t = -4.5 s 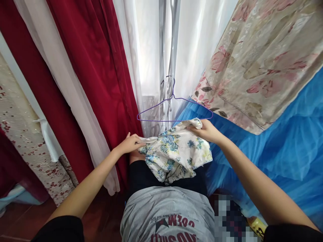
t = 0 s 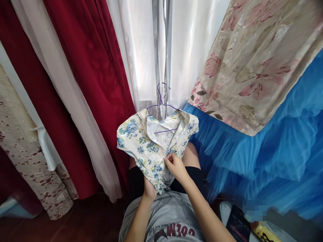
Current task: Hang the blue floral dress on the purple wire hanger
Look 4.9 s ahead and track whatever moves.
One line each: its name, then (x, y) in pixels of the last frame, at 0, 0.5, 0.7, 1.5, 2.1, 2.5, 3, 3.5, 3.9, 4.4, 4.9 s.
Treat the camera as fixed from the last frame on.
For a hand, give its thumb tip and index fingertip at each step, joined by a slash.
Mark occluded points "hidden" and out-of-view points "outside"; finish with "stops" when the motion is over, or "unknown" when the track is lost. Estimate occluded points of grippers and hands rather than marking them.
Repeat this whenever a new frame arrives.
blue floral dress: (155, 147) (160, 145) (160, 145) (161, 140) (160, 140) (161, 140) (165, 140) (161, 144) (162, 143) (160, 151) (171, 171)
left hand: (145, 169)/(156, 161) (146, 168)/(140, 165) (156, 170)/(152, 165) (163, 148)/(160, 147) (162, 153)/(163, 153) (163, 147)/(164, 149) (160, 111)/(160, 111) (159, 116)/(162, 114) (152, 109)/(151, 105) (127, 134)/(122, 136) (179, 145)/(180, 144)
right hand: (165, 158)/(167, 161) (179, 157)/(181, 161) (172, 162)/(175, 165) (166, 163)/(165, 164) (168, 164)/(167, 163) (165, 158)/(169, 162) (172, 164)/(178, 168) (167, 130)/(166, 136) (161, 125)/(164, 131) (165, 147)/(167, 152) (172, 173)/(170, 169)

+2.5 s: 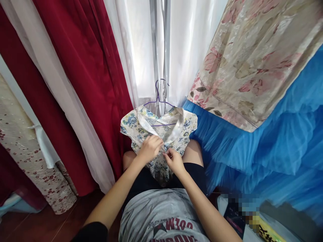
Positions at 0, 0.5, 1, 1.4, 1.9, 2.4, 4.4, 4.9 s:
blue floral dress: (160, 137) (163, 136) (160, 141) (160, 139) (159, 148) (170, 166) (164, 138) (163, 139)
left hand: (162, 143)/(163, 145) (159, 107)/(158, 108) (158, 113)/(160, 111) (151, 106)/(149, 102) (126, 131)/(121, 133) (177, 141)/(179, 141) (140, 107)/(138, 108) (140, 109)/(138, 110)
right hand: (165, 154)/(168, 158) (171, 160)/(177, 164) (165, 127)/(164, 133) (159, 121)/(162, 128) (164, 144)/(166, 148) (170, 169)/(169, 165) (184, 114)/(186, 119) (202, 121)/(201, 129)

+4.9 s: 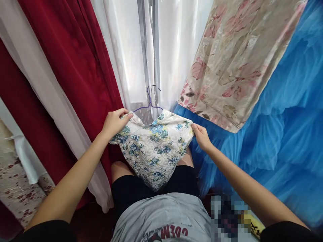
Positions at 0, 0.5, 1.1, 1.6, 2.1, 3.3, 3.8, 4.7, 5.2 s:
blue floral dress: (156, 145) (157, 144) (111, 180) (136, 169) (153, 143) (154, 149) (152, 149) (163, 143) (156, 141)
purple wire hanger: (150, 111) (149, 110) (103, 145) (149, 140) (158, 107) (159, 115) stops
left hand: (132, 115)/(131, 116) (133, 114)/(132, 116) (119, 114)/(123, 124) unknown
right hand: (193, 125)/(192, 133) (189, 120)/(187, 125) (162, 173)/(152, 158) (176, 147)/(175, 131) (182, 123)/(184, 107) (165, 162)/(166, 169) (161, 163)/(162, 166) (160, 168)/(163, 174) (162, 134)/(161, 139)

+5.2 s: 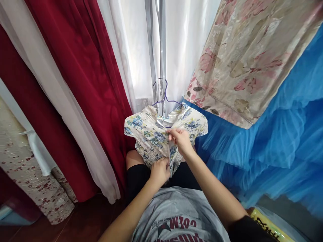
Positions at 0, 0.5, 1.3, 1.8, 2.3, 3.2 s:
blue floral dress: (163, 136) (163, 135) (165, 130) (174, 144) (190, 140) (182, 170)
left hand: (167, 168)/(170, 168) (172, 152)/(175, 150) (119, 103)/(121, 107) (145, 135)/(145, 135) (186, 143)/(188, 142) (151, 163)/(144, 164)
right hand: (168, 129)/(168, 134) (173, 116)/(172, 119) (171, 139)/(175, 145) (191, 140)/(190, 145) (189, 138)/(176, 140) unknown

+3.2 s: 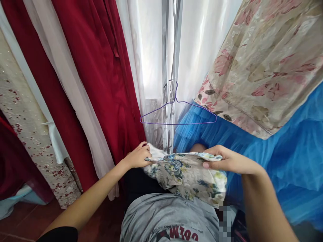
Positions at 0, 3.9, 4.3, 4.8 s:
blue floral dress: (187, 175) (162, 143) (163, 143) (164, 140)

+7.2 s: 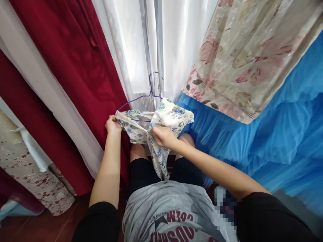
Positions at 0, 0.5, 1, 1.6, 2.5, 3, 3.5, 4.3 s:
blue floral dress: (159, 131) (165, 159) (186, 147) (165, 140) (165, 138) (161, 132) (151, 142) (125, 168)
purple wire hanger: (150, 104) (150, 104) (150, 104) (150, 104) (150, 104) (147, 91) (141, 99) (119, 125)
right hand: (154, 133)/(153, 136) (167, 161)/(165, 154) (193, 118)/(192, 118) (168, 102)/(173, 109) unknown

